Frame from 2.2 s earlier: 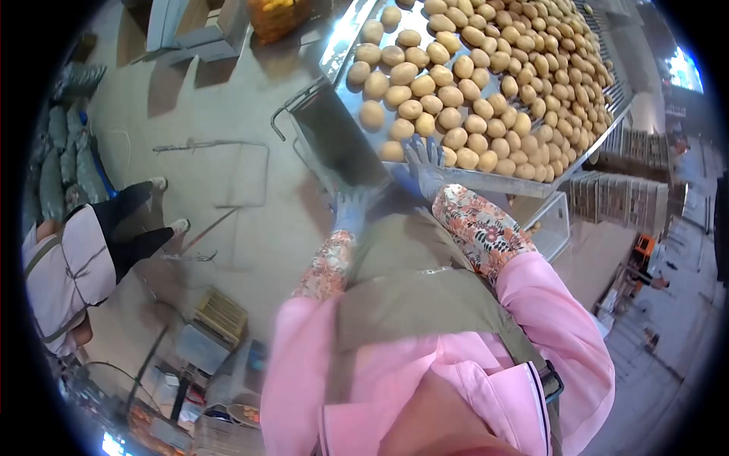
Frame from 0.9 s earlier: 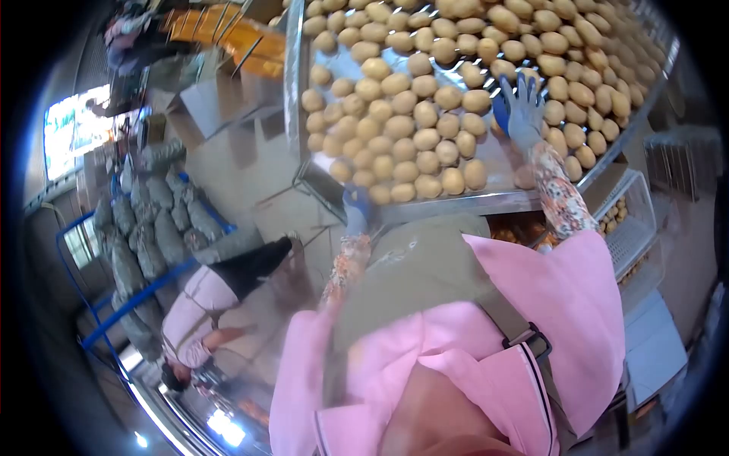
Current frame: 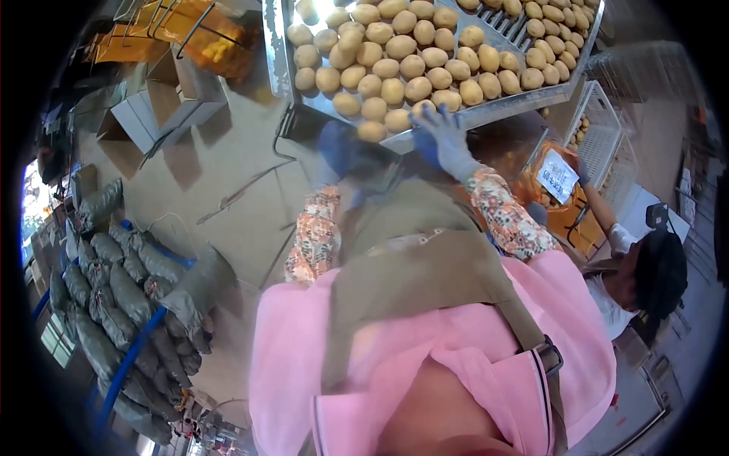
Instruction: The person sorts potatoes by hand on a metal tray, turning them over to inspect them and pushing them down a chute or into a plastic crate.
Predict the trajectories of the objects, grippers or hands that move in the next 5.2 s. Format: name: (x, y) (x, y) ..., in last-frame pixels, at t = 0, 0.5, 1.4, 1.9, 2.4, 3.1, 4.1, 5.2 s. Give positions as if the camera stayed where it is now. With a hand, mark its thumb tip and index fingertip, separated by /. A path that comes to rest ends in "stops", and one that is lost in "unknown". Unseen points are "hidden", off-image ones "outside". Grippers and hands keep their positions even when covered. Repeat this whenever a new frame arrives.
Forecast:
left hand: (349, 135)/(347, 121) (352, 136)/(345, 119) (336, 113)/(317, 101) (302, 62)/(274, 56) (319, 65)/(314, 52) (317, 63)/(314, 48) (322, 50)/(316, 43) (309, 156)/(303, 148)
right hand: (404, 145)/(398, 125) (399, 140)/(386, 126) (416, 98)/(409, 78) (450, 69)/(453, 50) (401, 58)/(403, 45) outside outside (328, 89)/(313, 80)

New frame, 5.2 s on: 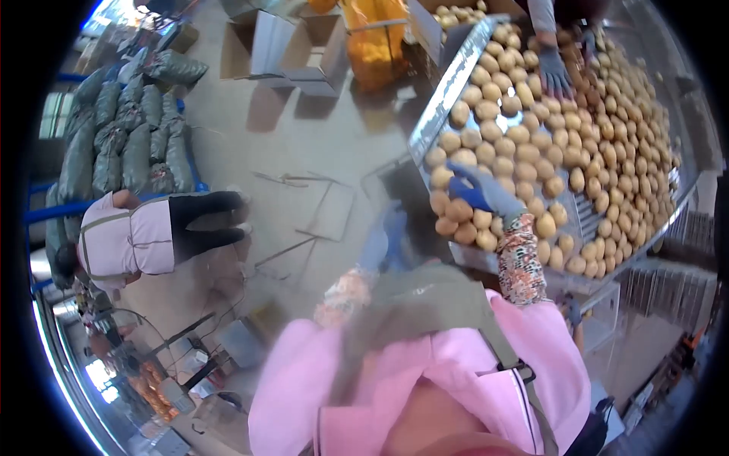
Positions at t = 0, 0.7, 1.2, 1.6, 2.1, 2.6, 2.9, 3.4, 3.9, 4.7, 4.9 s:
left hand: (401, 214)/(399, 203) (582, 267)/(600, 247) (605, 388)/(624, 372) (572, 310)/(579, 293) (441, 232)/(441, 218) (440, 215)/(435, 205) (424, 212)/(418, 201) (387, 231)/(387, 226) (401, 254)/(406, 241) (396, 260)/(396, 248) (396, 261)/(395, 247)

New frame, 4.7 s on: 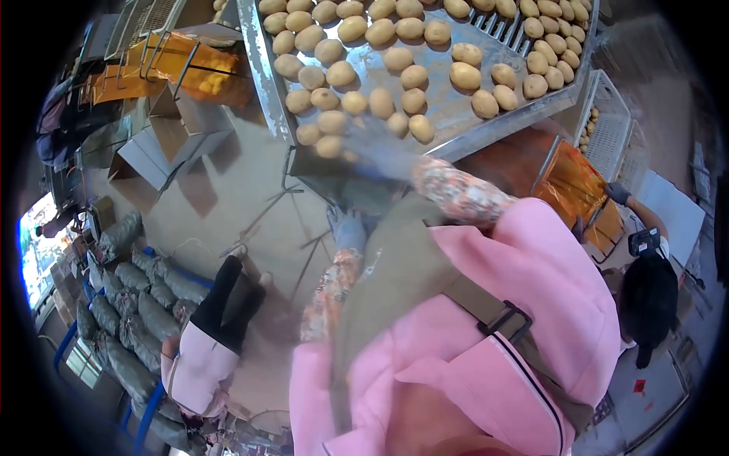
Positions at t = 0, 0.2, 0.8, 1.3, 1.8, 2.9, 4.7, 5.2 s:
left hand: (366, 223)/(358, 212) (367, 223)/(358, 211) (366, 226)/(362, 219) (368, 213)/(342, 203) (363, 180)/(355, 185) (366, 212)/(364, 214) (361, 201)/(367, 204) (358, 185)/(351, 185)
right hand: (356, 156)/(345, 136) (475, 75)/(462, 76) (462, 78)/(454, 59) (393, 173)/(379, 156) (466, 149)/(455, 128) (345, 135)/(337, 119) (475, 120)/(476, 108) (502, 27)/(502, 11)

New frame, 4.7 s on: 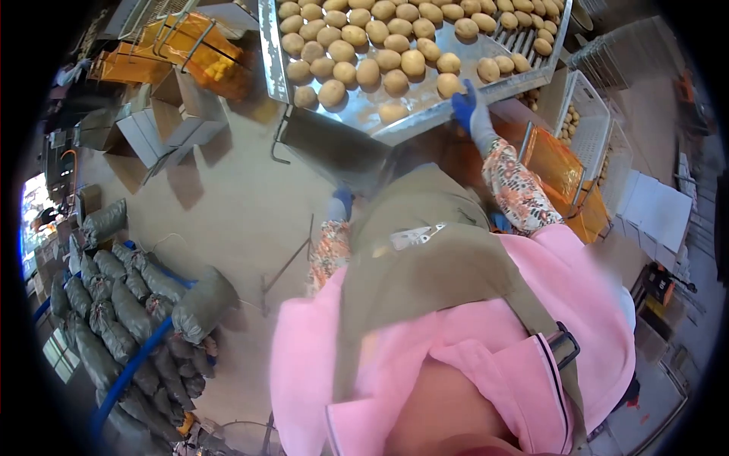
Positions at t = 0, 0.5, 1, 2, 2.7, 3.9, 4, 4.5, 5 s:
left hand: (345, 182)/(350, 188) (343, 151)/(336, 156) (373, 110)/(343, 118) (378, 119)/(351, 120) (336, 166)/(324, 188) (337, 179)/(341, 191) (340, 187)/(343, 198) (358, 93)/(323, 93) (351, 149)/(357, 149)
right hand: (455, 91)/(457, 83) (477, 13)/(478, 2) (418, 20)/(407, 16) (417, 52)/(399, 41) (390, 99)/(372, 93) (393, 90)/(379, 86) (419, 63)/(409, 51) (426, 87)/(416, 78) (456, 86)/(449, 72)

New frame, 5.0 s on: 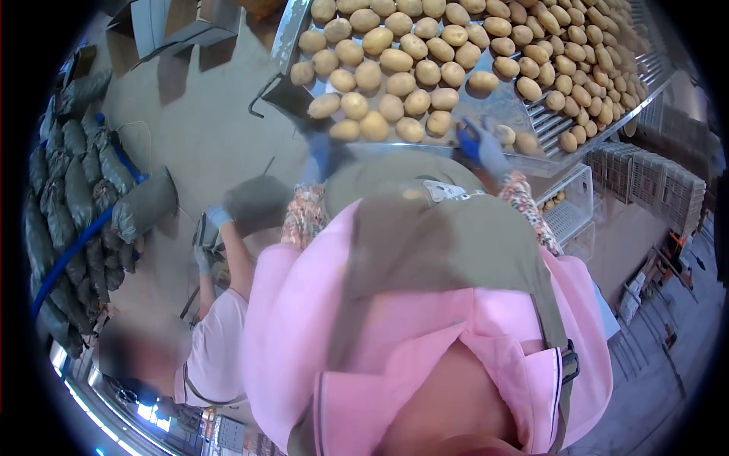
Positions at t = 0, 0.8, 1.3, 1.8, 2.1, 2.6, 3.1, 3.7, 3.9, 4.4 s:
left hand: (329, 136)/(335, 135) (284, 133)/(297, 126) (311, 108)/(295, 104) (330, 126)/(328, 114) (341, 149)/(335, 142) (304, 146)/(312, 146) (290, 147)/(304, 146) (316, 129)/(319, 128) (308, 133)/(314, 131) (324, 121)/(323, 109)
right hand: (460, 135)/(462, 116) (367, 146)/(357, 121) (443, 135)/(442, 118) (454, 102)/(445, 92) (446, 123)/(446, 117) (404, 84)/(397, 60) outside (431, 130)/(424, 104) (438, 119)/(429, 102) (408, 131)/(393, 116)

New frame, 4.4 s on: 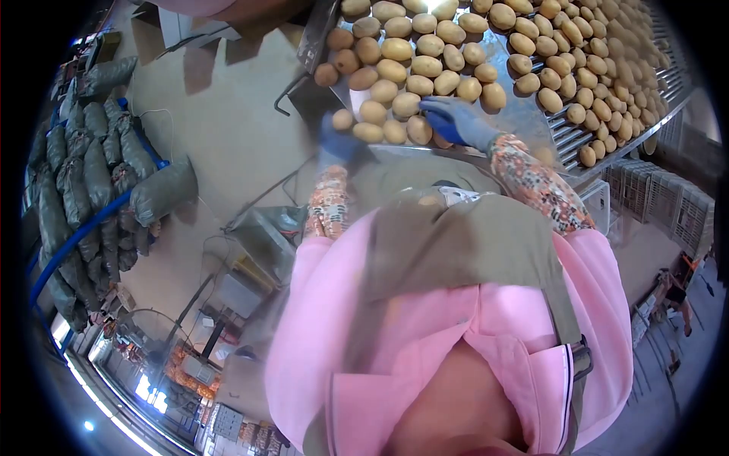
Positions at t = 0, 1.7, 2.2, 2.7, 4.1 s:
left hand: (347, 122)/(347, 109) (378, 84)/(350, 68) (448, 103)/(419, 64) (448, 95)/(438, 64) (452, 88)/(451, 81)
right hand: (429, 136)/(415, 120) (492, 105)/(494, 89) (597, 66)/(605, 59) (617, 39)/(621, 32) outside

